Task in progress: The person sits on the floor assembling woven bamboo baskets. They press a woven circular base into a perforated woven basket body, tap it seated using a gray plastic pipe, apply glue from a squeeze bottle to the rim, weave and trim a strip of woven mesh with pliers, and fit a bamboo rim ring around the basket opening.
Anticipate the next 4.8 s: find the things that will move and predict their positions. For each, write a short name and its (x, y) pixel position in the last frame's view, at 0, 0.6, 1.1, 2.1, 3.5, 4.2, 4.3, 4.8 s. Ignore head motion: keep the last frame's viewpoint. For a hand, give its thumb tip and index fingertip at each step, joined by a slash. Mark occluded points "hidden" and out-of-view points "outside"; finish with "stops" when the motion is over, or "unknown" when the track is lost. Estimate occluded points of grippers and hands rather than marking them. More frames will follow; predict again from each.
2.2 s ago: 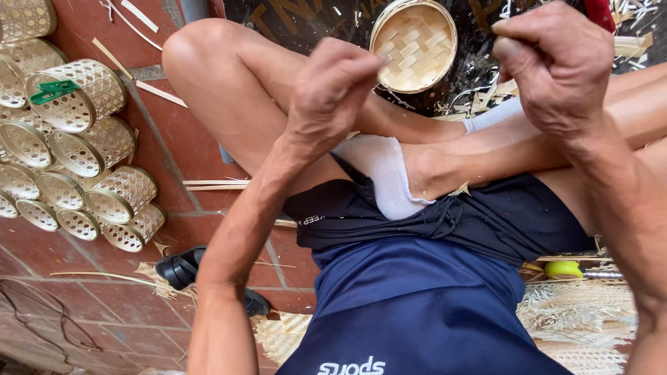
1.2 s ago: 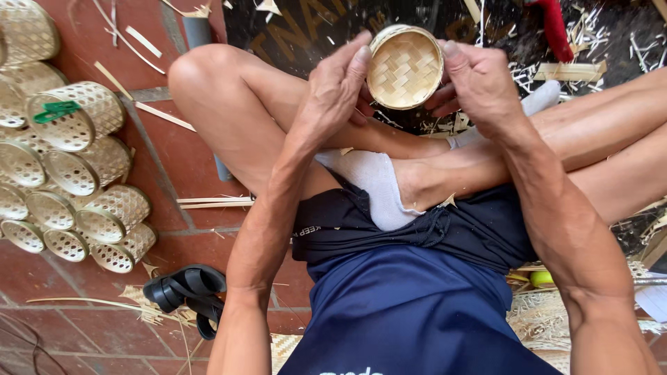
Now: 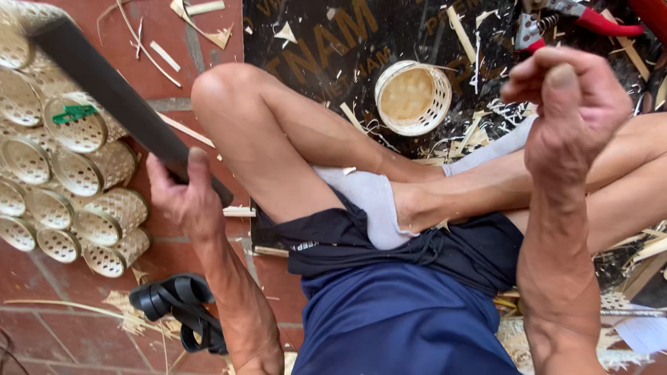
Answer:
woven bamboo basket: (412, 98) (412, 98) (412, 98) (441, 73) (440, 85) (439, 93) (454, 79) (454, 79)
gray plastic pipe: (125, 104) (533, 149) (504, 124) (476, 94) (491, 126) (488, 104) (547, 109) (588, 107)
left hand: (218, 152)/(201, 143) (425, 131)/(413, 49) (470, 122)/(424, 42) (462, 129)/(437, 40) (453, 122)/(398, 47) (442, 131)/(431, 36) (436, 137)/(432, 35) (443, 126)/(437, 33)
right hand: (542, 68)/(524, 70) (587, 223)/(570, 195) (589, 220)/(562, 179) (520, 144)/(517, 109) (556, 107)/(514, 105) (551, 111)/(532, 115) (608, 145)/(613, 149) (635, 183)/outside

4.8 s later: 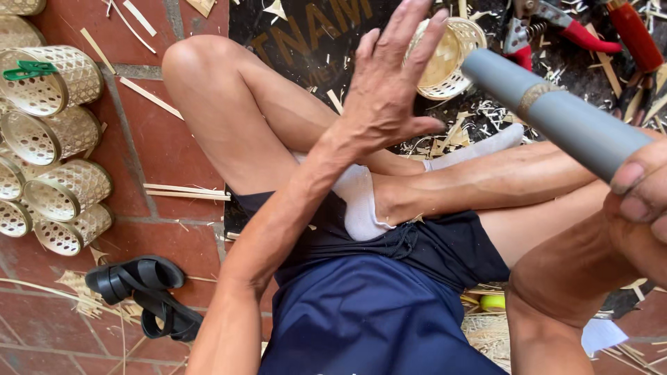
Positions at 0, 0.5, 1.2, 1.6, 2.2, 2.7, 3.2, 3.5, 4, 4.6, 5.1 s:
woven bamboo basket: (446, 57) (449, 53) (458, 53) (441, 61) (444, 66) (443, 67) (446, 76) (406, 60) (329, 69) (408, 124) (455, 245)
gray plastic pipe: (563, 117) outside (569, 23) outside hidden hidden hidden hidden (514, 41) (466, 164) (466, 164)
left hand: (428, 122)/(431, 27) (452, 114)/(437, 21) (448, 116)/(434, 29) (442, 109)/(427, 27) (440, 106)/(422, 24) (439, 113)/(427, 19) (441, 111)/(431, 16) (331, 70)/(375, 2) (240, 74)/(331, 37) (363, 162)/(340, 59) (480, 273)/(415, 220)
right hand: (597, 190)/(637, 216) (568, 40)/(508, 55) (602, 87)/(528, 98) (603, 81)/(530, 78) (588, 86)/(511, 98) (635, 92)/(556, 81) outside/(662, 114) (546, 77)/(573, 61) (416, 109)/(416, 109) (489, 80)/(470, 73) (469, 188)/(469, 164)

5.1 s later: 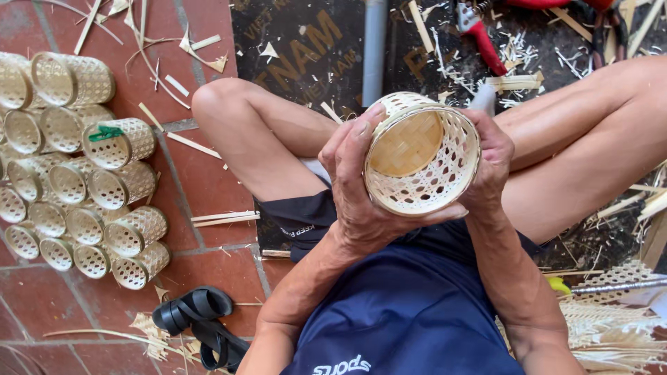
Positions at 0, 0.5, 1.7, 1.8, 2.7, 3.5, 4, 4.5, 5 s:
woven bamboo basket: (420, 154) (439, 158) (398, 103) (397, 100) (400, 103) (403, 151) (401, 129) (465, 117) (473, 177)
left hand: (465, 190)/(367, 127) (454, 217)/(410, 127) (393, 76)/(379, 83) (380, 73)/(375, 73) (376, 110)/(372, 105) (360, 131)/(393, 108) (395, 114)/(442, 114) (386, 99)/(462, 96) (381, 128)/(463, 139)
right hand: (454, 135)/(450, 117) (505, 132)/(490, 127) (418, 102)/(420, 84) (420, 92)/(418, 84) (422, 102)/(429, 94) (456, 150)/(455, 134) outside unknown

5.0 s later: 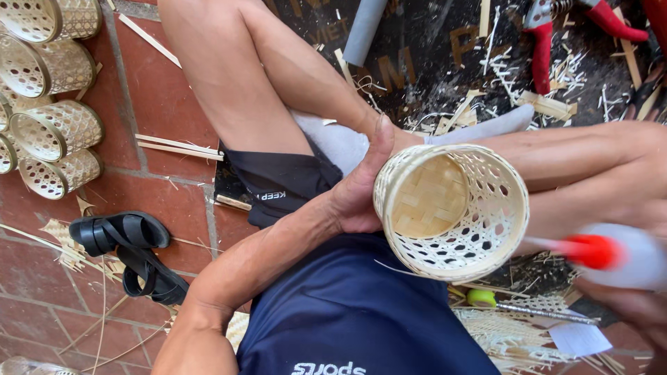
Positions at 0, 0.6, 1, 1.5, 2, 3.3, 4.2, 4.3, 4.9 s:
woven bamboo basket: (450, 211) (410, 262) (405, 264) (417, 261) (404, 239) (412, 255) (416, 172) (397, 128) (396, 87)
glue bottle with red nozzle: (615, 255) (425, 239) (428, 233) (452, 243) (468, 257) hidden hidden (541, 110) (451, 182)
left hand: (376, 125)/(455, 164) (358, 165)/(445, 198) (359, 172)/(438, 205) (355, 193)/(426, 194) (346, 199)/(407, 155) (334, 187)/(436, 160) (375, 212)/(414, 157) (351, 182)/(409, 139) (308, 105)/(427, 123)
right hand: (541, 251)/(585, 211) (449, 283)/(444, 226) (451, 282)/(453, 236) (474, 287)/(476, 243) (456, 279)/(459, 228) (428, 327)/(429, 283) unknown

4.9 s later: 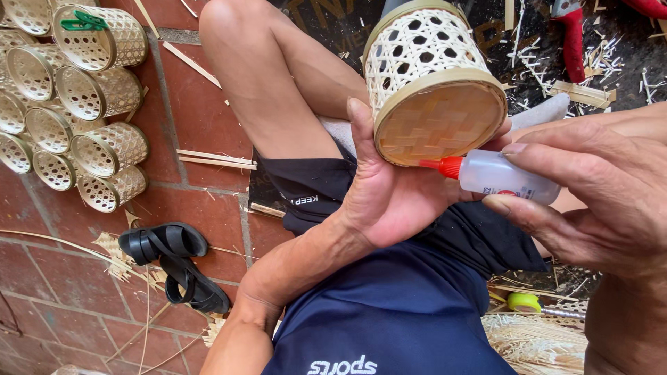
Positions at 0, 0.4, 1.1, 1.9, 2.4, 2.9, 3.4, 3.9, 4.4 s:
woven bamboo basket: (434, 83) (374, 82) (416, 108) (361, 69) (161, 137) (150, 114) (139, 119) outside hidden
glue bottle with red nozzle: (500, 175) (568, 146) (544, 149) (578, 70) hidden hidden hidden hidden hidden
left hand: (345, 108)/(468, 118) (340, 125)/(424, 82) (344, 115)/(459, 109) (286, 100)/(381, 72) (183, 131)/(152, 131) (192, 121)/(145, 146) (170, 128)/(140, 125) outside (338, 32)/outside
right hand: (485, 193)/(516, 147) (531, 152)/(585, 104) (514, 160)/(576, 126) (524, 134)/(576, 91) (469, 111)/(492, 76) (450, 133)/(461, 109) (420, 150)/(424, 132) (454, 126)/(459, 110) outside

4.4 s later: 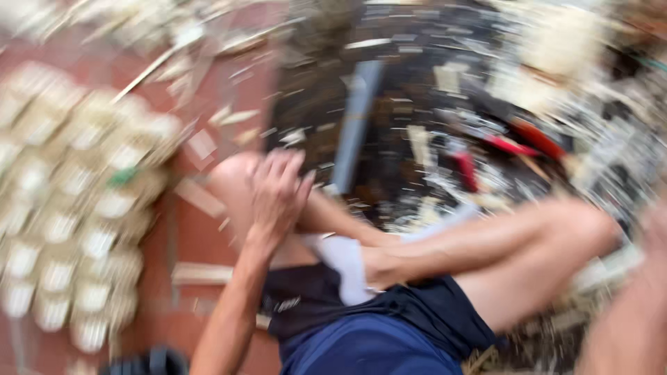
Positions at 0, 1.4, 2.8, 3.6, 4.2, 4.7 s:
gray plastic pipe: (356, 125) (349, 100) (345, 158) stops
bunch of bamboo rim rings: (318, 36) (318, 36) (318, 36) (330, 57) (368, 83) (361, 115)
left hand: (308, 178)/(297, 154) (369, 191)/(359, 177) (332, 139)/(325, 136) (360, 160)/(352, 143) (381, 194)/(380, 175) (383, 210)/(388, 192)
right hand: (654, 169)/outside (369, 241)/(349, 229) (511, 308)/(518, 298) outside (531, 351)/(532, 343) outside

